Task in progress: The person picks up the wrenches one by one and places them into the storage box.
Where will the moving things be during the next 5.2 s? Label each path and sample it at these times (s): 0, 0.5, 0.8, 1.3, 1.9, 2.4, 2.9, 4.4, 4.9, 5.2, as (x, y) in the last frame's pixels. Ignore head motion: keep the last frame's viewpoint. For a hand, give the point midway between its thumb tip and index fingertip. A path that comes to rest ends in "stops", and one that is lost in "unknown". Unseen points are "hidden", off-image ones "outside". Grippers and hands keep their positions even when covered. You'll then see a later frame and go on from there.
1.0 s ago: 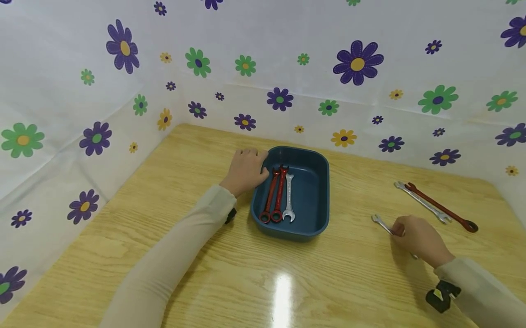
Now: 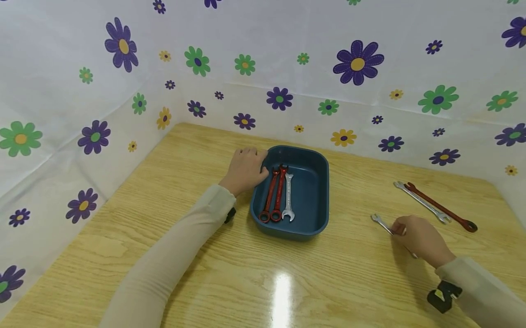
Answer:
small silver wrench: (393, 234) (393, 235) (392, 236) (393, 236) (392, 235) (396, 235) (397, 208) (314, 172) hidden hidden
right hand: (375, 232) (375, 232) (375, 233) (376, 233) (375, 233) (377, 235) (378, 210) (303, 176) (297, 177) (296, 179)

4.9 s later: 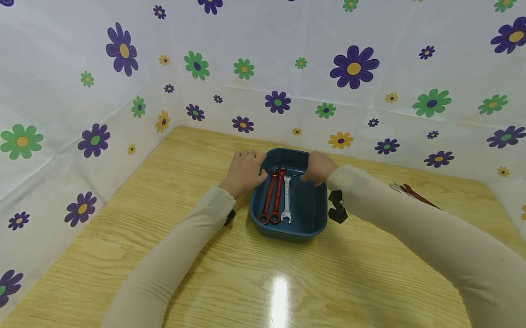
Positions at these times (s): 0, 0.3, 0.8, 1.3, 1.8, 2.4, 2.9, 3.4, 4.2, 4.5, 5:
right hand: (296, 179) (294, 180) (292, 183) (288, 194) (284, 197) (280, 184) (312, 177) (368, 185) (403, 193) (399, 195) (397, 199)

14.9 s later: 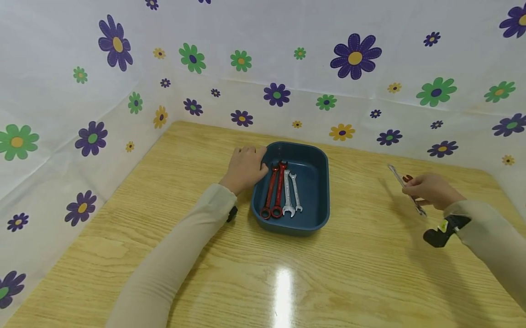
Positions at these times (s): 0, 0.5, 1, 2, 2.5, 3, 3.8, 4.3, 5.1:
longer silver wrench: (408, 190) (392, 178) (367, 164) (340, 162) (338, 161) (321, 167) hidden hidden (304, 193)
right hand: (385, 190) (370, 180) (348, 168) (325, 167) (325, 165) (309, 171) (296, 176) (297, 184) (293, 194)

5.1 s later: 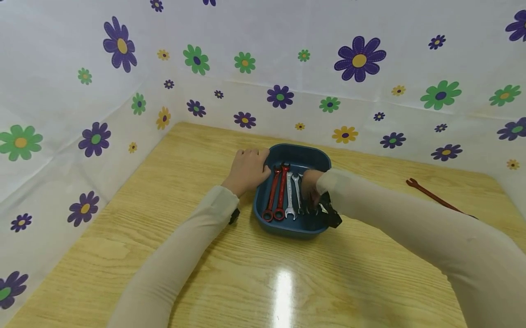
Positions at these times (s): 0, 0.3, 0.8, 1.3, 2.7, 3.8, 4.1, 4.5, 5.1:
right hand: (296, 196) (298, 197) (295, 184) (323, 171) (420, 189) (417, 201) stops

